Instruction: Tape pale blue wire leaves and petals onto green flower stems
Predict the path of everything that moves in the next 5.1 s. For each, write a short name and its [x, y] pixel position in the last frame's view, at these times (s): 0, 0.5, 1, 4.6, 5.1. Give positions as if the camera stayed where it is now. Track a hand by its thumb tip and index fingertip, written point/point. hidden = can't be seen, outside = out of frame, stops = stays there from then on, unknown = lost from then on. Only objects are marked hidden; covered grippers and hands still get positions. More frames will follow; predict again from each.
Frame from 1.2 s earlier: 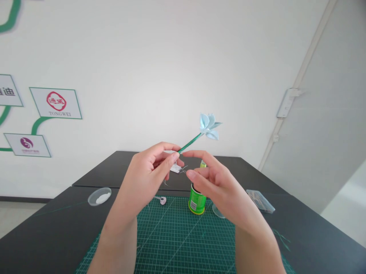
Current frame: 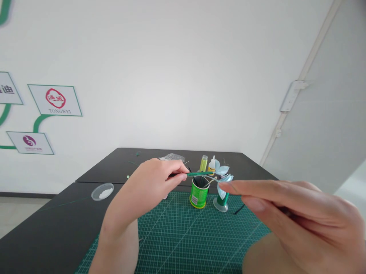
green stem with pale blue petals and leaves: [203, 174] [209, 197] [215, 190] [222, 142] [215, 140]
left hand: [185, 174]/[187, 185] [187, 192]/[187, 201] [192, 188]/[191, 188] unknown
right hand: [239, 191]/[229, 191] [223, 158]/[211, 155] [210, 147]/[201, 145] [208, 149]/[209, 158] [200, 148]/[200, 159]

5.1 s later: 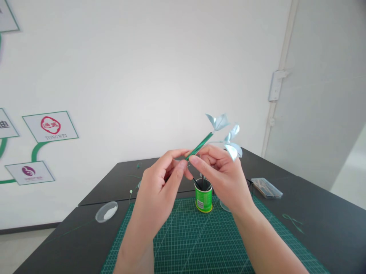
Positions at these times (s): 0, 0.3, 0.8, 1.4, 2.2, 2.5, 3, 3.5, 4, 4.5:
green stem with pale blue petals and leaves: [201, 145] [186, 140] [191, 165] [204, 193] [181, 150] [176, 147] [192, 166] [202, 189] [211, 193] [175, 139]
left hand: [187, 159]/[190, 155] [176, 154]/[176, 154] [178, 168]/[181, 177] [184, 192]/[186, 206] [166, 163]/[166, 162] [165, 158]/[165, 158] [177, 173]/[180, 175] [186, 189]/[188, 198] [187, 195]/[188, 201] [161, 154]/[164, 151]
right hand: [189, 155]/[191, 166] [189, 163]/[185, 172] [204, 180]/[187, 183] [205, 157]/[191, 152] [195, 176]/[184, 182] [211, 208]/[194, 205] [287, 261]/[204, 213] [224, 184]/[190, 156] [203, 151]/[184, 157] [204, 143]/[187, 163]

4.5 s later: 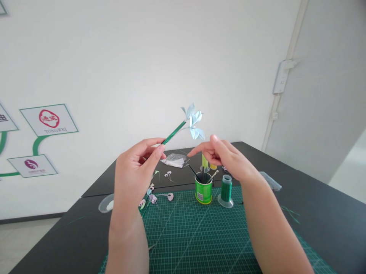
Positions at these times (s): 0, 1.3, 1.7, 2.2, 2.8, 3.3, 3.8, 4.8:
green stem with pale blue petals and leaves: [176, 131] [83, 110] [86, 108] [108, 110] [176, 131] [186, 129] [197, 163] [207, 167]
thin green thread: hidden [182, 138] [175, 171] hidden hidden hidden hidden hidden
left hand: [162, 146]/[165, 143] [105, 137]/[97, 131] [103, 136]/[98, 130] [116, 135]/[113, 128] [170, 143]/[172, 139] [177, 143]/[178, 141] [185, 166]/[190, 171] [178, 174]/[182, 174]
right hand: [207, 135]/[188, 156] [297, 111]/[272, 119] unknown

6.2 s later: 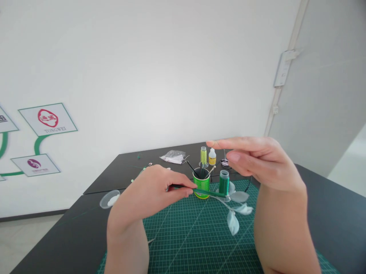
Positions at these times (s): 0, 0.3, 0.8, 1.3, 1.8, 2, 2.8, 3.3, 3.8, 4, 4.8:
green stem with pale blue petals and leaves: [212, 193] [216, 196] [173, 131] [172, 124] [186, 127] [184, 126] [206, 178] [208, 186] [201, 169] [182, 141] [179, 137]
left hand: [189, 187]/[197, 193] [192, 192]/[200, 196] [156, 148]/[156, 144] [159, 140]/[163, 138] [172, 143]/[176, 140] [170, 142]/[173, 139] [186, 177]/[191, 185] [187, 185]/[188, 192] [178, 173]/[179, 177] [166, 154]/[168, 150] [164, 148]/[168, 144]
right hand: [225, 153]/[204, 146] [209, 140]/[193, 135] [194, 158]/[182, 164] [206, 136]/[205, 129] [179, 157]/[175, 127] [182, 150]/[180, 132] [207, 160]/[199, 165] [195, 146]/[188, 147] [187, 154]/[181, 157] [185, 162]/[181, 166] [219, 129]/[211, 129]

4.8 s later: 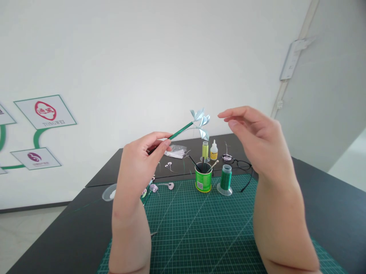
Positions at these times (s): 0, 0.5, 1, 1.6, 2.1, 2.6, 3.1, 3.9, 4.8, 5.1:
green stem with pale blue petals and leaves: [183, 129] [178, 130] [189, 145] [187, 151] [175, 137] [184, 124] [109, 106] [105, 105] [186, 117] [179, 118]
thin green thread: hidden hidden hidden [213, 130] [225, 122] [208, 118] [191, 114] [152, 142] hidden hidden
left hand: [167, 141]/[171, 137] [164, 140]/[168, 138] [174, 151]/[178, 152] [167, 157]/[172, 156] [160, 147]/[164, 145] [169, 137]/[172, 133] [111, 123]/[108, 116] [108, 123]/[105, 114] [169, 135]/[173, 127] [169, 134]/[172, 129]
right hand: [226, 121]/[217, 121] [201, 147]/[203, 160] [214, 133]/[204, 143] [227, 119]/[219, 127] [243, 113]/[242, 125] [186, 141]/[176, 135] [268, 105]/[276, 117] [296, 115]/[294, 113] [181, 150]/[169, 131] [194, 137]/[186, 133]

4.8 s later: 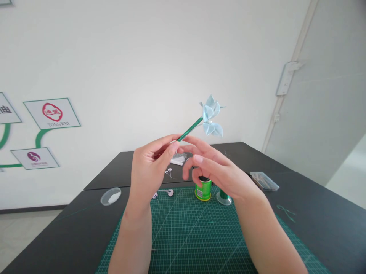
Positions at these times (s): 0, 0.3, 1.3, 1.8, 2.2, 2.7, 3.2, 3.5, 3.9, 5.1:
green stem with pale blue petals and leaves: [192, 128] [187, 128] [207, 172] [214, 180] [206, 159] [174, 132] [182, 134] [193, 140] [196, 137] [203, 156]
left hand: [176, 143]/[181, 136] [177, 142]/[179, 138] [192, 173]/[189, 182] [195, 179]/[195, 187] [185, 165]/[186, 166] [164, 143]/[162, 136] [172, 145]/[171, 144] [182, 150]/[185, 146] [183, 148]/[184, 148] [196, 164]/[202, 176]
right hand: [188, 157]/[176, 139] [199, 146]/[192, 142] [222, 152]/[206, 151] [211, 145]/[198, 143] [199, 158]/[187, 156] [196, 175]/[186, 185] [197, 160]/[185, 157] [187, 157]/[176, 135] [190, 146]/[189, 150] [193, 148]/[196, 150]

